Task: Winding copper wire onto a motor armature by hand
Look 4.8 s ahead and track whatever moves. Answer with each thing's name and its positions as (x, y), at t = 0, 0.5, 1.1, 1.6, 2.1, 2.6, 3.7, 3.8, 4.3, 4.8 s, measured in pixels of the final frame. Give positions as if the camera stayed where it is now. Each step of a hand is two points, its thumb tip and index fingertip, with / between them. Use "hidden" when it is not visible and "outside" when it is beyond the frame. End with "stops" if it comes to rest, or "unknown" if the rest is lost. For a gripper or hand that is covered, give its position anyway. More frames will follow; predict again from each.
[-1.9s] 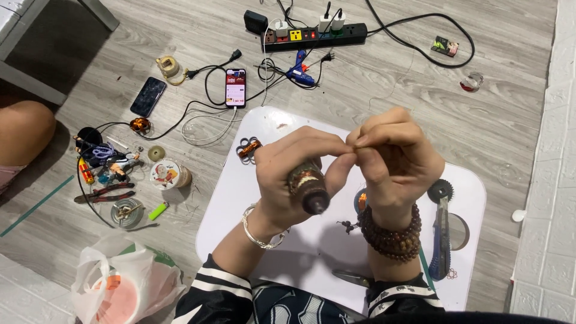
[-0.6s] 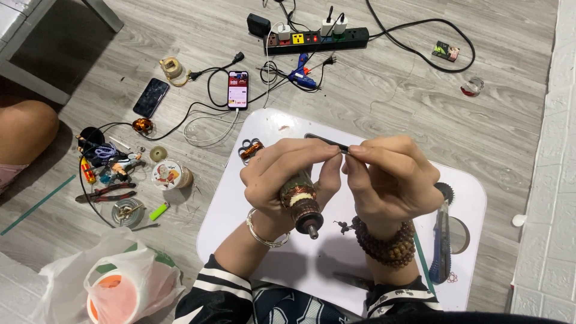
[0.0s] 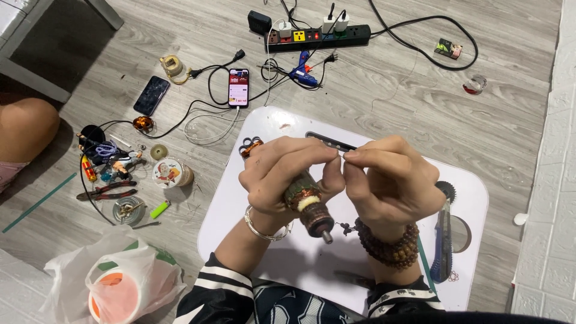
motor armature: (303, 195) (304, 197) (308, 212) (290, 192) (294, 184) (283, 172) (330, 126) (329, 126) (333, 129) (336, 131)
thin copper wire: (342, 156) (338, 159) (344, 168) (349, 161) (344, 158) (330, 152) (345, 135) (344, 135) (347, 138) (347, 145)
left hand: (341, 161)/(329, 154) (338, 162)/(327, 158) (349, 176)/(338, 172) (339, 173)/(331, 155) (341, 166)/(334, 156) (322, 153)/(313, 146) (330, 152)/(336, 90) (335, 154)/(337, 90) (334, 152)/(341, 93) (338, 152)/(346, 100)
right hand: (347, 163)/(358, 156) (343, 173)/(352, 160) (351, 173)/(360, 162) (356, 166)/(365, 160) (343, 151)/(353, 152) (342, 159)/(348, 150) (348, 137)/(350, 135) (349, 134)/(348, 134) (348, 140)/(353, 138) (349, 144)/(353, 145)

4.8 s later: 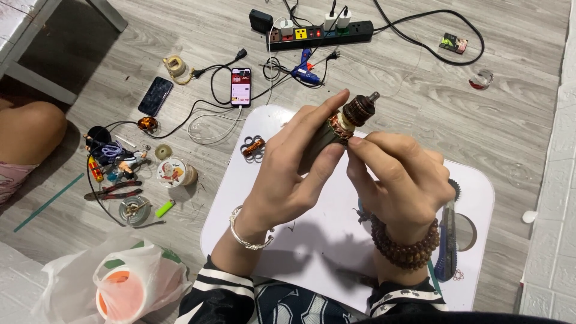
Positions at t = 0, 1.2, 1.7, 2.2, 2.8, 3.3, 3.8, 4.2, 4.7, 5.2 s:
motor armature: (336, 129) (334, 137) (333, 140) (331, 140) (330, 140) (329, 146) (330, 148) (336, 151) (337, 160) (329, 158)
thin copper wire: (348, 143) (341, 156) (341, 158) (344, 160) (345, 156) (346, 156) (347, 159) (354, 158) (357, 168) (350, 168)
left hand: (338, 151)/(345, 97) (333, 161)/(344, 115) (331, 165)/(339, 118) (327, 165)/(338, 122) (323, 160)/(341, 120) (317, 159)/(344, 126) (311, 156)/(335, 126) (322, 163)/(336, 127) (319, 174)/(336, 139) (309, 167)/(334, 144)
right hand: (350, 142)/(353, 143) (343, 156)/(353, 159) (345, 157)/(354, 160) (342, 161)/(357, 160) (349, 156)/(359, 150) (348, 159)/(356, 149) (348, 161)/(358, 153) (351, 161)/(361, 149) (354, 172)/(364, 157) (346, 175)/(354, 162)

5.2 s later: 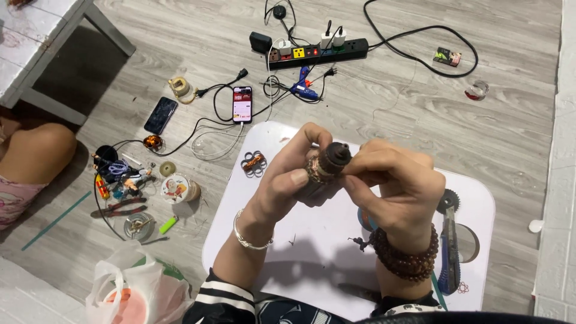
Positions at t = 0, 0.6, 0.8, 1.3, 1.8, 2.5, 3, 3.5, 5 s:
motor armature: (322, 167) (326, 175) (327, 172) (332, 154) (330, 152) (328, 151) (331, 153) (334, 152) (327, 154)
thin copper wire: (343, 176) (347, 181) (353, 167) (354, 172) (346, 173) (346, 165) (347, 166) (351, 165) (341, 169)
left hand: (303, 175)/(327, 153) (308, 179)/(336, 157) (312, 179)/(335, 156) (322, 174)/(325, 136) (325, 172)/(322, 133) (325, 170)/(319, 133) (327, 174)/(322, 134) (328, 173)/(327, 132) (320, 174)/(326, 136)
right hand: (339, 183)/(346, 170) (343, 187)/(352, 175) (347, 174)/(354, 164) (353, 182)/(364, 163) (350, 177)/(359, 171) (351, 170)/(357, 166) (348, 168)/(358, 170) (352, 166)/(363, 166) (344, 173)/(351, 168)

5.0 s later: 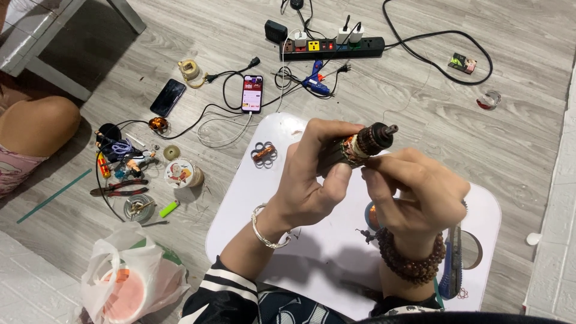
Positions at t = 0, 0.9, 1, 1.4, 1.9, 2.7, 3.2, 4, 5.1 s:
motor armature: (353, 149) (349, 149) (348, 151) (346, 151) (348, 155) (346, 156) (344, 156) (347, 164) (362, 181)
left hand: (344, 169)/(354, 130) (340, 165)/(353, 131) (339, 165)/(352, 133) (334, 163)/(351, 134) (332, 164)/(351, 139) (329, 162)/(351, 143) (327, 161)/(351, 142) (326, 167)/(350, 153) (352, 196)/(370, 163)
right hand: (366, 170)/(375, 165) (367, 166)/(373, 157) (367, 167)/(373, 156) (364, 168)/(371, 160) (364, 172)/(371, 164) (370, 176)/(378, 167) (369, 173)/(378, 167) (366, 174)/(374, 163) (378, 173)/(382, 160)

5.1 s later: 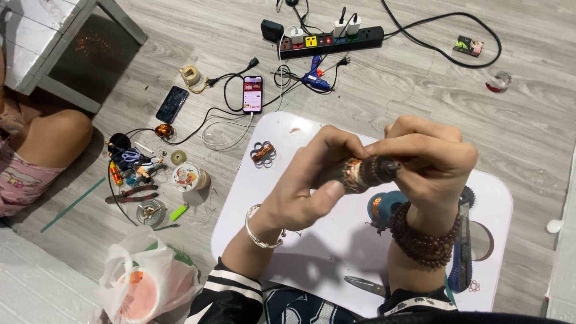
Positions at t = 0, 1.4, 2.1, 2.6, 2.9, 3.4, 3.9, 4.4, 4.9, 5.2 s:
motor armature: (353, 175) (282, 159) (199, 138) (296, 140) (282, 141) (228, 137) (298, 137) (296, 137) (258, 134) (233, 135)
thin copper wire: (365, 149) (329, 146) (337, 132) (344, 128) (325, 133) (309, 141) (346, 125) (340, 129) (314, 142) (309, 144)
left hand: (342, 190)/(361, 155) (323, 144)/(323, 142) (232, 117)/(231, 107) (340, 130)/(342, 125) (317, 126)/(320, 124) (259, 121)/(259, 115) (338, 130)/(342, 117) (334, 133)/(338, 129) (292, 127)/(297, 122) (268, 126)/(274, 121)
right hand: (373, 164)/(376, 152) (336, 146)/(334, 150) (349, 133)/(346, 134) (346, 127)/(345, 133) (330, 134)/(329, 140) (319, 141)/(318, 145) (352, 128)/(347, 131) (343, 132)/(339, 137) (323, 142)/(323, 147) (319, 147)/(318, 152)

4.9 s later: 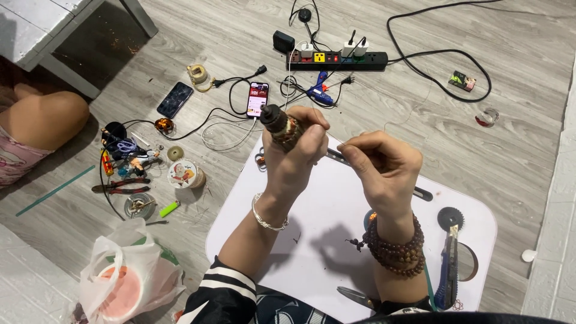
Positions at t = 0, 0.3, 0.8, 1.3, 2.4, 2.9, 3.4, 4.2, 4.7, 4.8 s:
motor armature: (285, 131) (262, 128) (236, 123) (323, 140) (266, 128) (209, 119) (321, 134) (312, 135) (325, 134) (335, 138)
thin copper wire: (337, 145) (333, 146) (333, 151) (375, 126) (339, 133) (348, 133) (364, 134) (355, 138) (364, 149) (376, 143)
left hand: (320, 128)/(324, 124) (298, 123)/(303, 120) (265, 117)/(268, 109) (365, 134)/(361, 117) (300, 116)/(304, 109) (238, 103)/(241, 93) (362, 134)/(361, 125) (351, 128)/(355, 125) (366, 141)/(367, 125) (376, 147)/(376, 136)
right hand: (345, 146)/(343, 151) (340, 150)/(339, 154) (343, 151)/(341, 156) (376, 129)/(376, 130) (345, 136)/(343, 130) (358, 136)/(354, 132) (355, 133)/(355, 135) (365, 139)/(359, 145) (375, 149)/(367, 155) (376, 150)/(369, 154)

